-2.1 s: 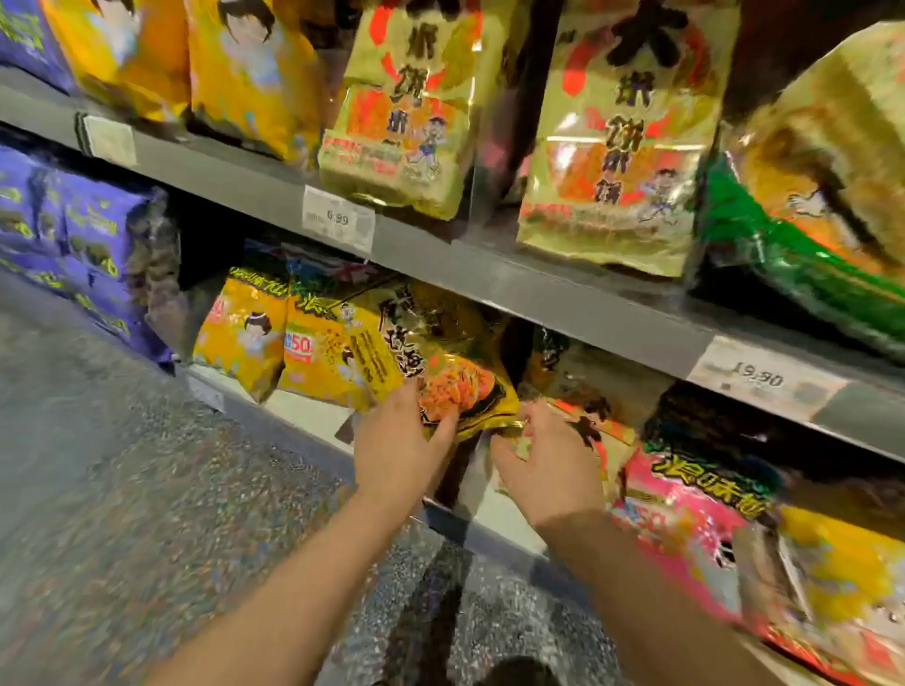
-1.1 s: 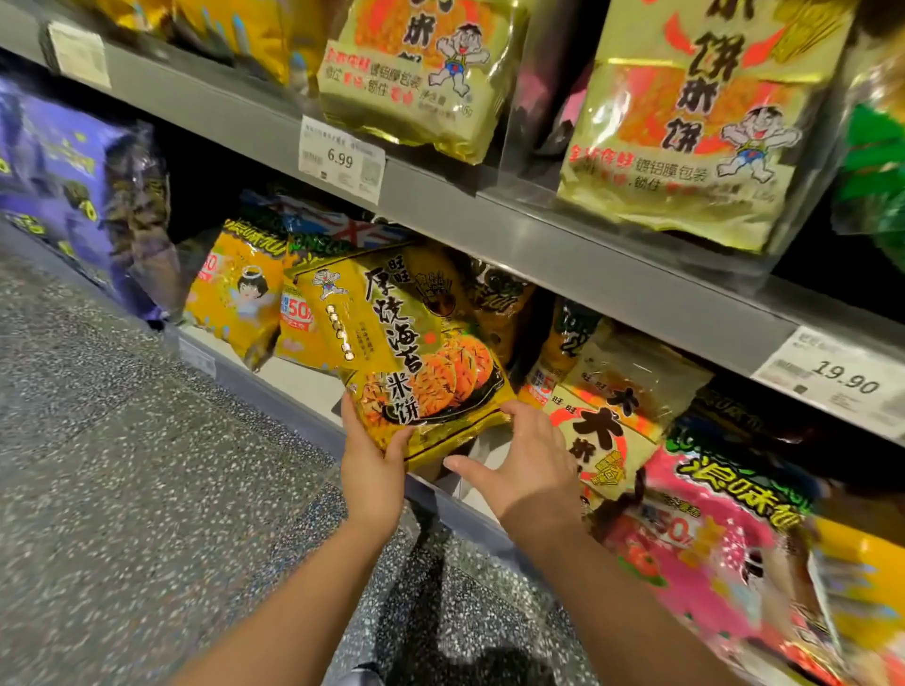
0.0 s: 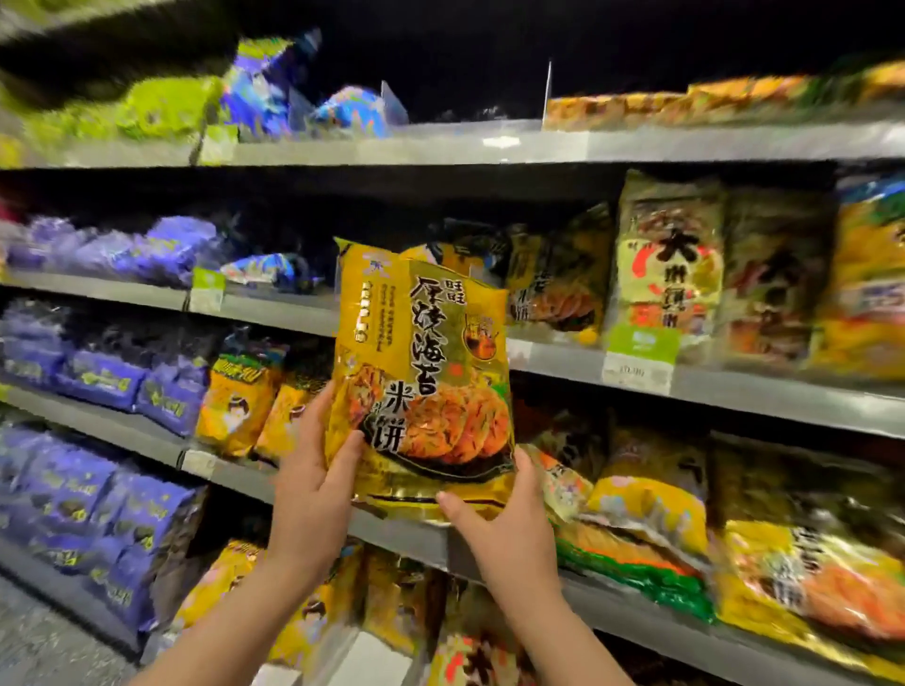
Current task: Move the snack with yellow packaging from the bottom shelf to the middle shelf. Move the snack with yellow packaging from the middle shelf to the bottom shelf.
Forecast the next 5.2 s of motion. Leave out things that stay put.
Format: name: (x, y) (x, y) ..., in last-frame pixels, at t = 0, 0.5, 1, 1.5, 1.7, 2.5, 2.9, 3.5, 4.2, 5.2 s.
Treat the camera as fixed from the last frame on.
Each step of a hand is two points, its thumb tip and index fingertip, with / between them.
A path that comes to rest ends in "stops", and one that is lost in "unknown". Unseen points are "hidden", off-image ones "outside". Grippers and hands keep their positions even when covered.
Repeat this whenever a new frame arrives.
yellow seaweed rice cracker bag: (423, 379) (541, 280) (548, 280) (548, 285) (551, 283) (545, 294) stops
yellow Lonely God snack bag: (870, 276) (870, 276) (870, 276) (870, 276) (870, 276) (870, 276) outside outside (817, 390) (421, 670)
left hand: (360, 432)/(343, 375) (490, 300)/(473, 257) (487, 301)/(507, 271) (552, 318)/(533, 331) (555, 335)/(555, 323) (851, 332)/(803, 262) outside/(837, 285) (882, 302)/(868, 308) (707, 417)/(702, 432) outside
right hand: (439, 487)/(516, 432) (561, 347)/(608, 311) (584, 319)/(588, 299) (551, 341)/(567, 337) (541, 337)/(569, 308) (838, 348)/(830, 341) outside outside (841, 485)/(875, 457) outside

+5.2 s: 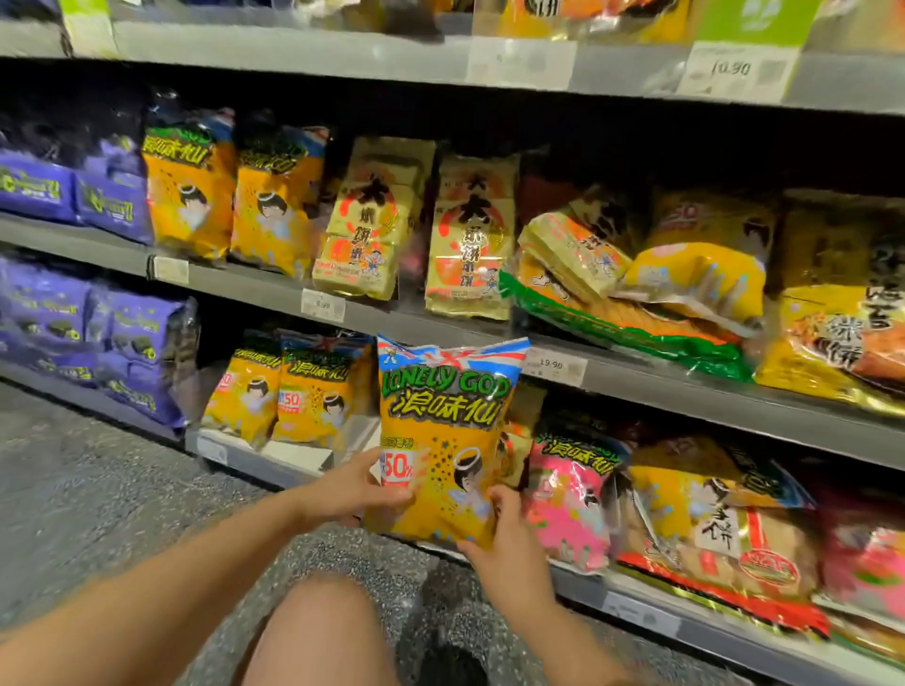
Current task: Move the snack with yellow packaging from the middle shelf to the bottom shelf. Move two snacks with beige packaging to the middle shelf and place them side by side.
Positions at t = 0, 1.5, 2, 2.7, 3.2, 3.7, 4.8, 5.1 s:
yellow Lonely God snack bag: (441, 438) (393, 419) stops
beige rice cracker pack: (472, 233) (472, 233) (472, 233) (472, 233) (467, 226) (445, 230) (451, 255) (430, 254)
beige rice cracker pack: (371, 216) (371, 216) (371, 216) (371, 216) (371, 216) (371, 216) (374, 213) (336, 202)
left hand: (421, 497)/(410, 466) (376, 439)/(361, 430) (379, 429)/(369, 422) (444, 285)/(418, 266) (406, 251)/(414, 265) (374, 248)/(383, 252) (350, 240)/(339, 251) (319, 248)/(316, 250)
right hand: (455, 541)/(484, 492) (431, 464)/(426, 459) (430, 445)/(425, 437) (452, 303)/(488, 266) (443, 299)/(480, 255) (440, 271)/(468, 273) (464, 285)/(482, 279) (458, 286)/(471, 276)

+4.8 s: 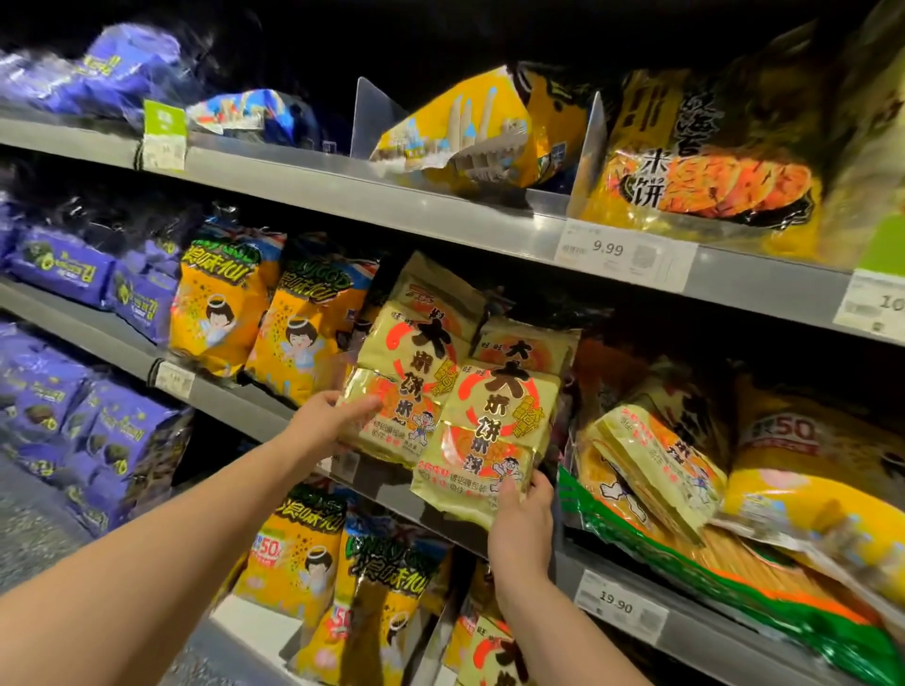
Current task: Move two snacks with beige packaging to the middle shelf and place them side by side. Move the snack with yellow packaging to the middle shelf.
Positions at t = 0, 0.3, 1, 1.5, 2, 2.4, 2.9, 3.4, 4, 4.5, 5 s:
beige rice cracker pack: (495, 420) (475, 427) outside outside outside outside outside outside outside outside outside
beige rice cracker pack: (414, 361) (375, 356) (655, 437) outside outside outside outside outside outside outside outside
left hand: (382, 393)/(366, 403) (345, 418)/(341, 411) outside/(576, 566) outside outside outside outside outside outside outside outside
right hand: (513, 474)/(532, 462) (512, 493)/(526, 471) outside unknown

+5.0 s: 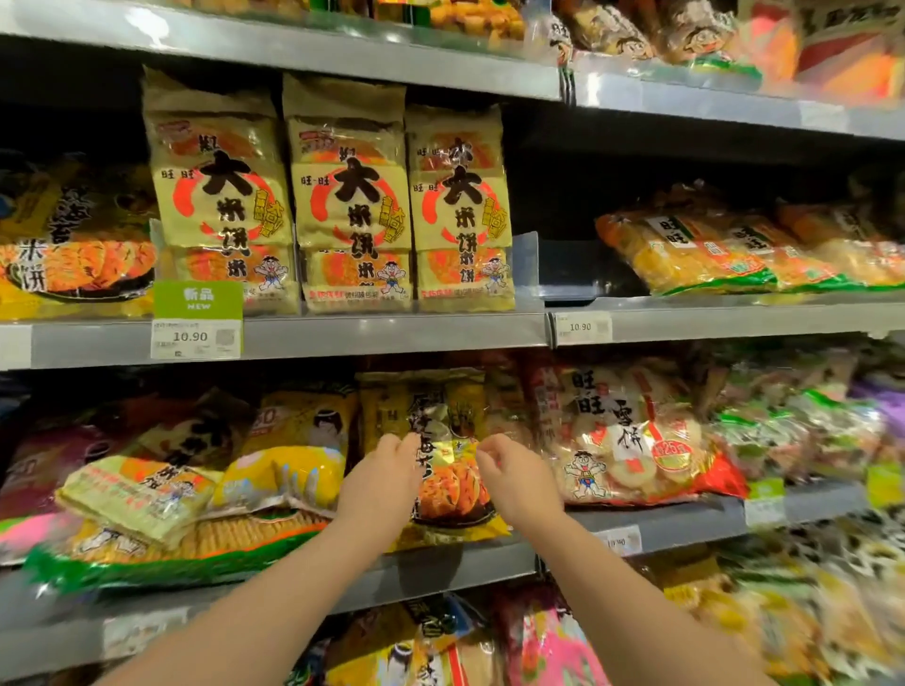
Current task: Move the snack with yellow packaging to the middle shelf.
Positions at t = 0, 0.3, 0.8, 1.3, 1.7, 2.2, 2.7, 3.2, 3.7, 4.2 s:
yellow seaweed rice cracker bag: (436, 453) (433, 453) (436, 453) (456, 454) (370, 497) outside outside outside outside outside
left hand: (424, 458)/(415, 428) (419, 509)/(392, 468) (427, 521)/(389, 464) (445, 543)/(377, 449) (367, 560)/(292, 462) outside outside outside outside (30, 328)/(2, 275)
right hand: (482, 447)/(477, 443) (463, 501)/(483, 492) (456, 507)/(492, 473) (486, 507)/(513, 461) (429, 529)/(461, 477) (238, 516)/(219, 548) (74, 415)/(90, 401) (81, 353)/(86, 312) (64, 346)/(100, 280) (58, 318)/(117, 282)

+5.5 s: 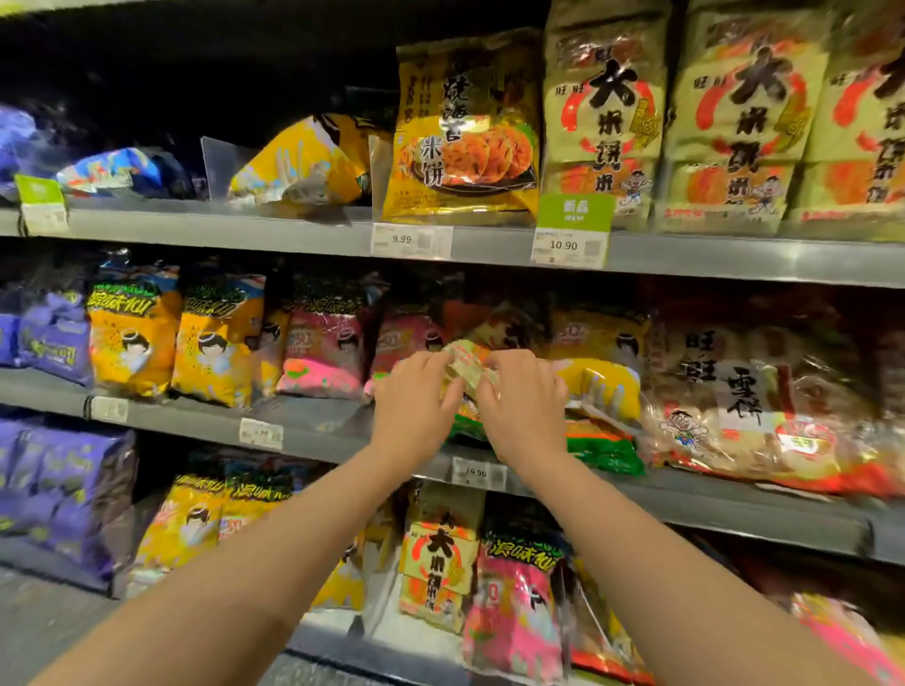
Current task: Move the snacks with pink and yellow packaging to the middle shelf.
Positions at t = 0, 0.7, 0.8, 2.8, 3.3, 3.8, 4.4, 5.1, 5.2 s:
pink Lonely God snack bag: (516, 601) (516, 601) (516, 601) (542, 583) (539, 582) (519, 602) (406, 649) (297, 480) (301, 467)
yellow Lonely God snack bag: (635, 573) (635, 573) (635, 573) (654, 595) (648, 603) (644, 622) (539, 632) (529, 655) (520, 639)
left hand: (456, 370)/(451, 353) (497, 562)/(489, 585) (492, 575)/(481, 582) (541, 595)/(504, 544) (536, 590)/(498, 538) (522, 615)/(479, 555) (392, 663)/(354, 571) (295, 506)/(260, 449) (301, 491)/(270, 440)
right hand: (486, 373)/(485, 357) (531, 575)/(537, 592) (527, 589)/(544, 597) (586, 630)/(630, 605) (622, 628)/(637, 628) (636, 667)/(640, 668) outside/(573, 672) outside/(572, 682) outside

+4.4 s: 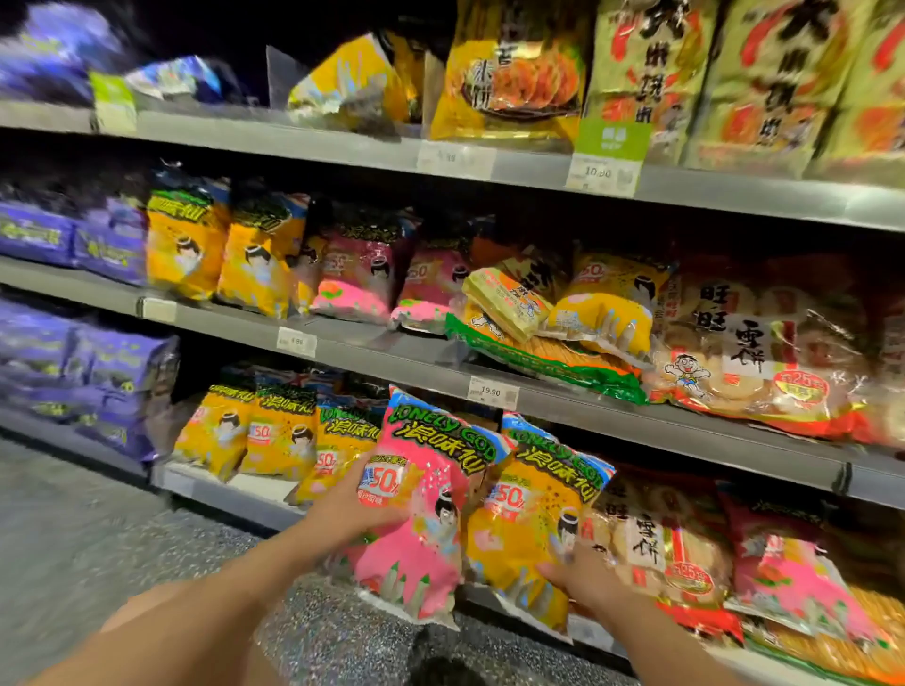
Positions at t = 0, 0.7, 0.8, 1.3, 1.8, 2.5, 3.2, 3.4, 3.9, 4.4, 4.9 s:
pink Lonely God snack bag: (421, 506) (341, 351) (345, 342) (354, 319) (349, 330) (347, 290) (400, 260) (416, 273) (421, 280) stops
yellow Lonely God snack bag: (534, 521) (522, 540) (516, 527) (464, 487) (458, 487) (462, 434) (529, 330) (529, 334) (530, 330) (538, 329) (531, 409)
left hand: (409, 515)/(378, 449) (341, 368)/(307, 330) (346, 360)/(316, 325) (355, 335)/(324, 305) (355, 345)/(319, 313) (342, 296)/(308, 279) (401, 279)/(377, 265) (402, 285)/(394, 274) (393, 291)/(377, 287) (414, 326)/(398, 294) (499, 454)/(483, 406)
right hand: (534, 566)/(560, 559) (542, 585)/(557, 570) (527, 581)/(535, 576) (481, 526)/(494, 528) (478, 521)/(494, 530) (489, 479)/(494, 473) (534, 391)/(542, 374) (532, 392)/(542, 366) (531, 388)/(544, 359) (542, 386)/(544, 387) (534, 467)/(553, 471)

